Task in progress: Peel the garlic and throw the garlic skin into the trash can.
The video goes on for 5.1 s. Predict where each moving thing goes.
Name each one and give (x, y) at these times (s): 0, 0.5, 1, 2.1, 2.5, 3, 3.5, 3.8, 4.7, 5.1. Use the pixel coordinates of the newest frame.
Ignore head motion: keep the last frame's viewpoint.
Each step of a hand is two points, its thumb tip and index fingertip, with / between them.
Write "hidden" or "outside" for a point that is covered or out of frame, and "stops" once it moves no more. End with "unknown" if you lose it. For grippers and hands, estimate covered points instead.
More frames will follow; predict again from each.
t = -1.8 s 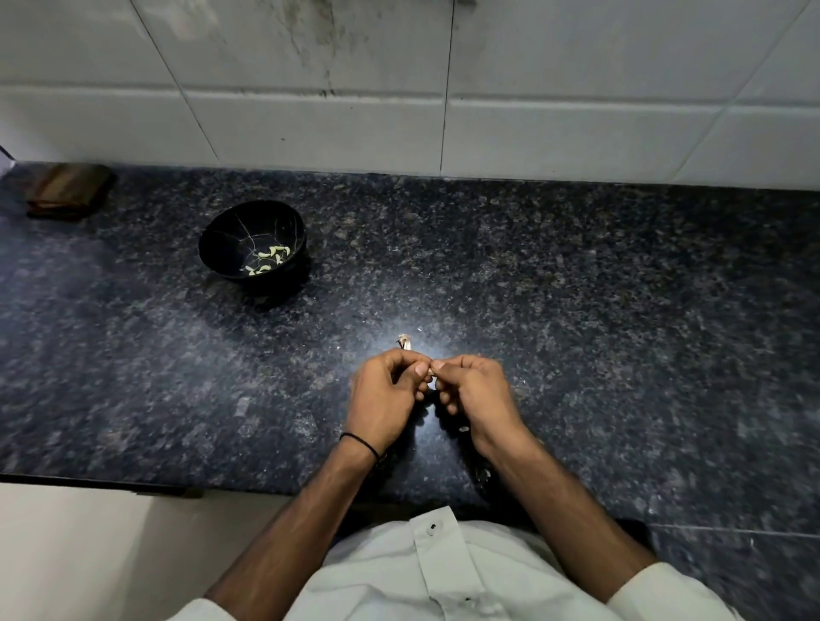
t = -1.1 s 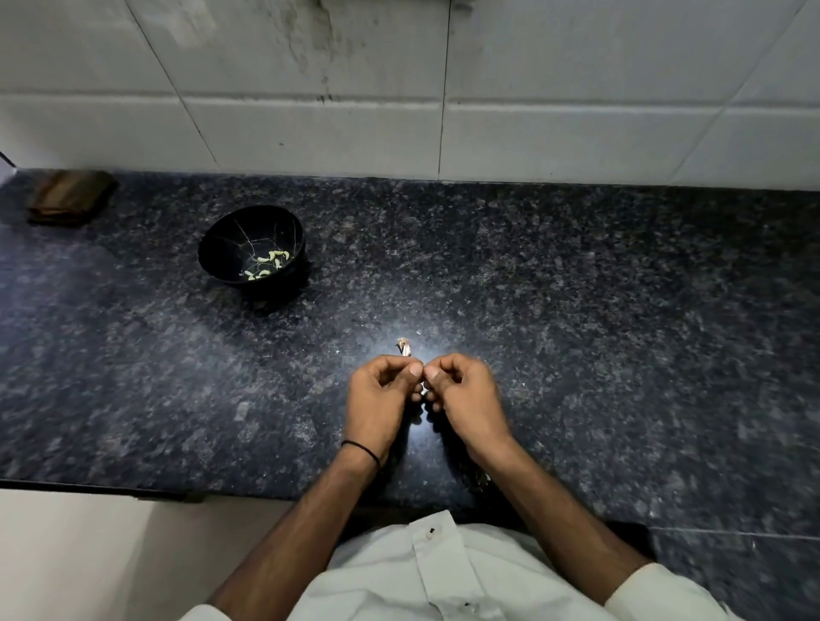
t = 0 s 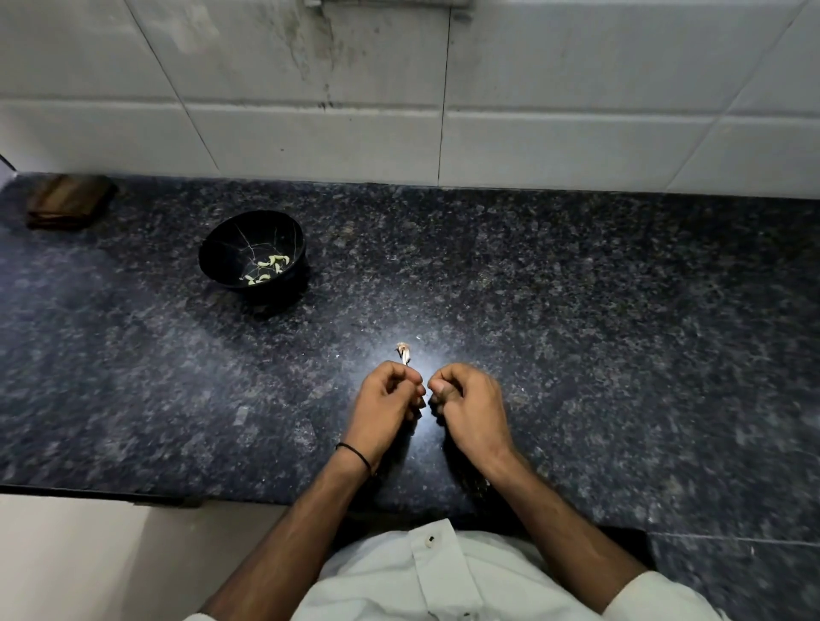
left hand: (409, 388)/(418, 384) (418, 385)/(431, 381) (419, 381)/(424, 380) (417, 377)/(421, 384) (417, 373)/(422, 382) (419, 371)/(423, 385) (420, 366)/(425, 384) (425, 374)/(431, 388) (420, 374)/(428, 387) (416, 380)/(428, 378)
right hand: (443, 385)/(432, 394) (424, 374)/(434, 394) (433, 368)/(429, 395) (433, 376)/(429, 385) (435, 374)/(431, 384) (440, 372)/(441, 395) (431, 371)/(432, 377) (437, 365)/(434, 378) (447, 367)/(442, 378) (435, 356)/(467, 395)

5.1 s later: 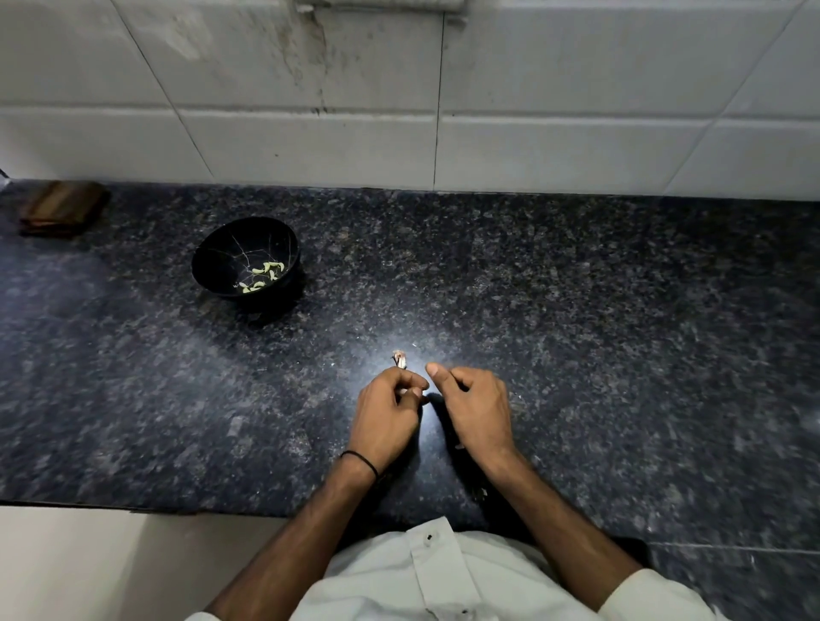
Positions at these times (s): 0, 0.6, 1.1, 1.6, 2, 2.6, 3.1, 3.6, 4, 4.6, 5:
right hand: (431, 364)/(464, 404) (417, 387)/(431, 397) (443, 385)/(428, 384) (437, 385)/(425, 385) (431, 390)/(420, 382) (434, 387)/(425, 379) (431, 387)/(426, 379) (441, 386)/(430, 380) (427, 391)/(422, 388) (428, 388)/(426, 398) (428, 389)/(428, 400)

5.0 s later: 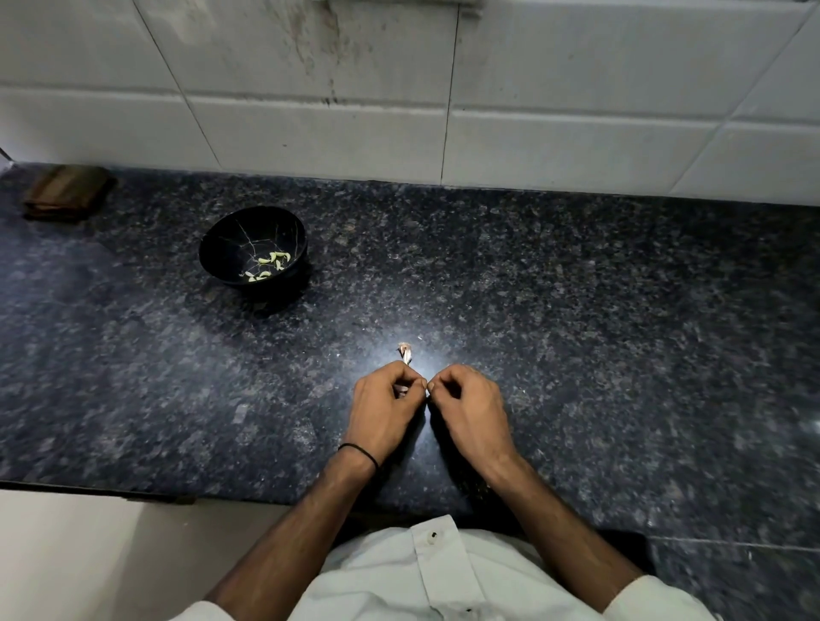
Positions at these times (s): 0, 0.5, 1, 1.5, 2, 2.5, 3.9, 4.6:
left hand: (421, 383)/(422, 391) (420, 389)/(420, 393) (405, 392)/(429, 387) (414, 379)/(427, 385) (416, 370)/(420, 386) (420, 376)/(429, 382) (428, 371)/(434, 375) (417, 373)/(420, 371)

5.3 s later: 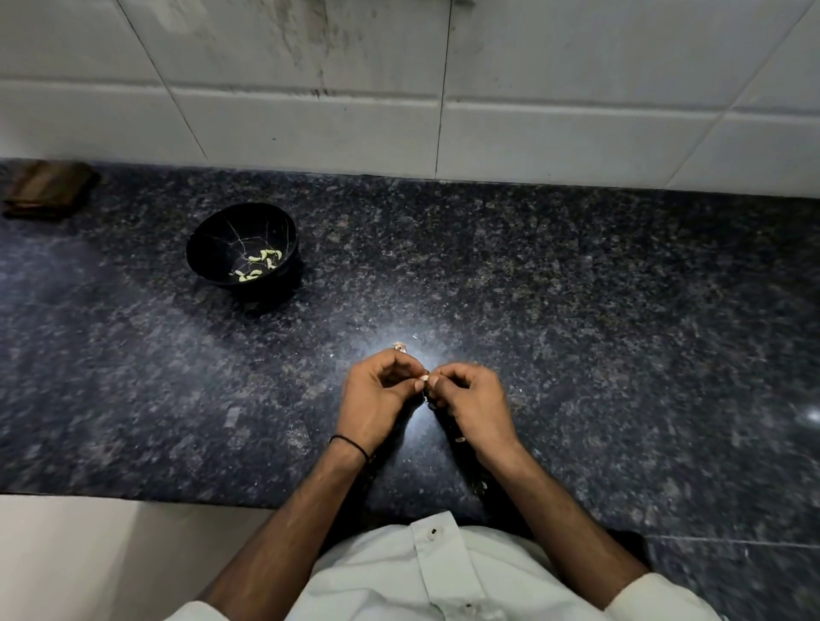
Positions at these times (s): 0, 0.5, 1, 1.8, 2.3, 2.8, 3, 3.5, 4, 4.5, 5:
small garlic clove: (424, 378) (427, 386) (425, 381) (424, 387) (424, 377) (426, 376) (425, 377) (426, 375) (432, 372) (431, 371) (438, 366)
left hand: (421, 387)/(421, 376) (425, 391)/(432, 384) (421, 385)/(431, 380) (415, 387)/(424, 385) (418, 380)/(424, 378) (418, 372)/(424, 385) (418, 371)/(420, 388) (424, 374)/(417, 395) (423, 366)/(424, 375) (417, 368)/(423, 379) (426, 386)/(422, 388)
right hand: (433, 379)/(425, 386) (435, 388)/(430, 401) (434, 382)/(427, 388) (429, 381)/(440, 405) (434, 375)/(425, 388) (437, 378)/(433, 387) (433, 381)/(431, 369) (434, 373)/(430, 373) (440, 366)/(435, 376) (438, 372)/(430, 370) (445, 369)/(441, 369)

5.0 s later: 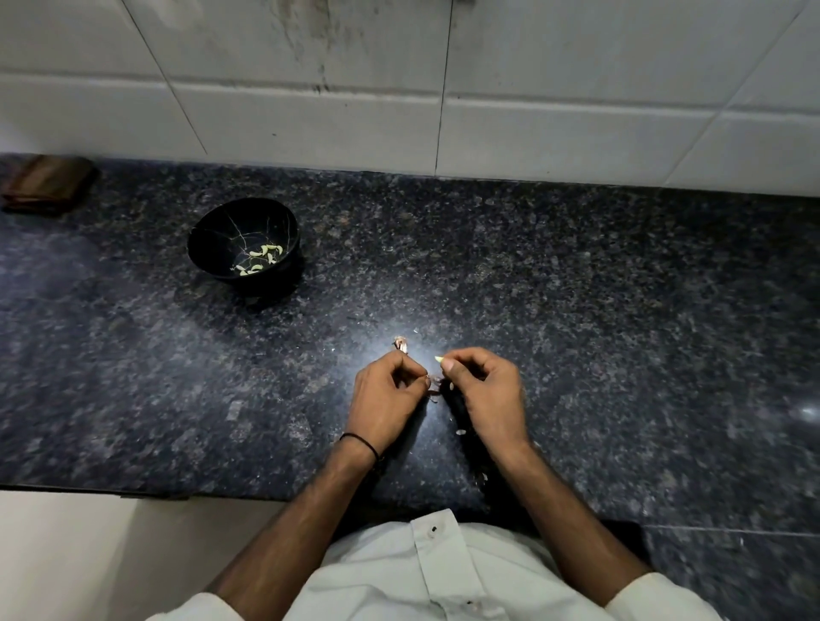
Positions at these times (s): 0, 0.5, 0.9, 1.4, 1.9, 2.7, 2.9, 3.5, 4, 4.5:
small garlic clove: (439, 360) (438, 363) (426, 366) (367, 366) (354, 368) stops
papery garlic skin: (433, 385) (428, 395) (428, 395) (428, 395) (430, 404) (463, 415) (466, 427) (472, 434) (477, 452) (482, 472)
left hand: (428, 379)/(423, 381) (423, 382)/(424, 378) (425, 372)/(426, 368) (359, 366)/(364, 362) (341, 383)/(353, 369) (397, 434)/(406, 415) (398, 433)/(408, 417) (402, 434)/(406, 428) (393, 434)/(398, 431) (397, 454)/(405, 442)
right hand: (446, 362)/(442, 362) (447, 361)/(440, 363) (437, 365)/(430, 368) (475, 381)/(459, 360) (471, 439)/(433, 409) (475, 437)/(461, 427) (490, 451)/(467, 430) (487, 455)/(475, 437) (478, 455)/(473, 446) (486, 475)/(490, 460)

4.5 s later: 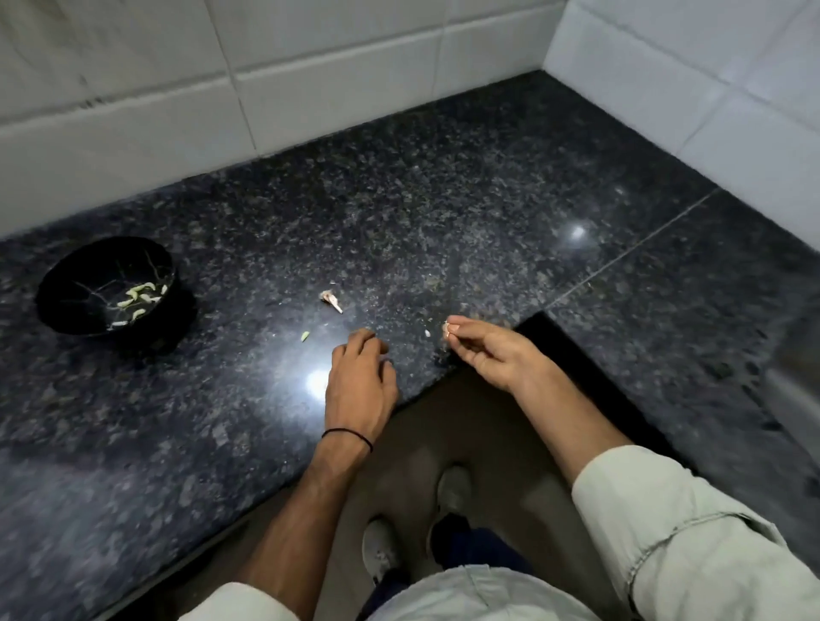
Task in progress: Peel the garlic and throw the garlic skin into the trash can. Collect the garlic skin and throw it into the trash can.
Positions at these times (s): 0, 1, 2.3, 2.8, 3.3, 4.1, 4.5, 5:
small garlic clove: (305, 335) (305, 335) (305, 335) (305, 335) (305, 335) (303, 332) (302, 330) (142, 273)
papery garlic skin: (447, 330) outside hidden hidden hidden hidden hidden hidden
left hand: (385, 363)/(384, 353) outside outside (589, 589)/(595, 590) (365, 385)/(382, 383) (274, 363)/(240, 341) (267, 368)/(240, 336) (216, 370)/(164, 354)
right hand: (450, 334)/(447, 321) outside outside outside/(605, 606) (441, 378)/(431, 368) (300, 327)/(298, 327) (309, 324)/(300, 323) (146, 268)/(133, 269)

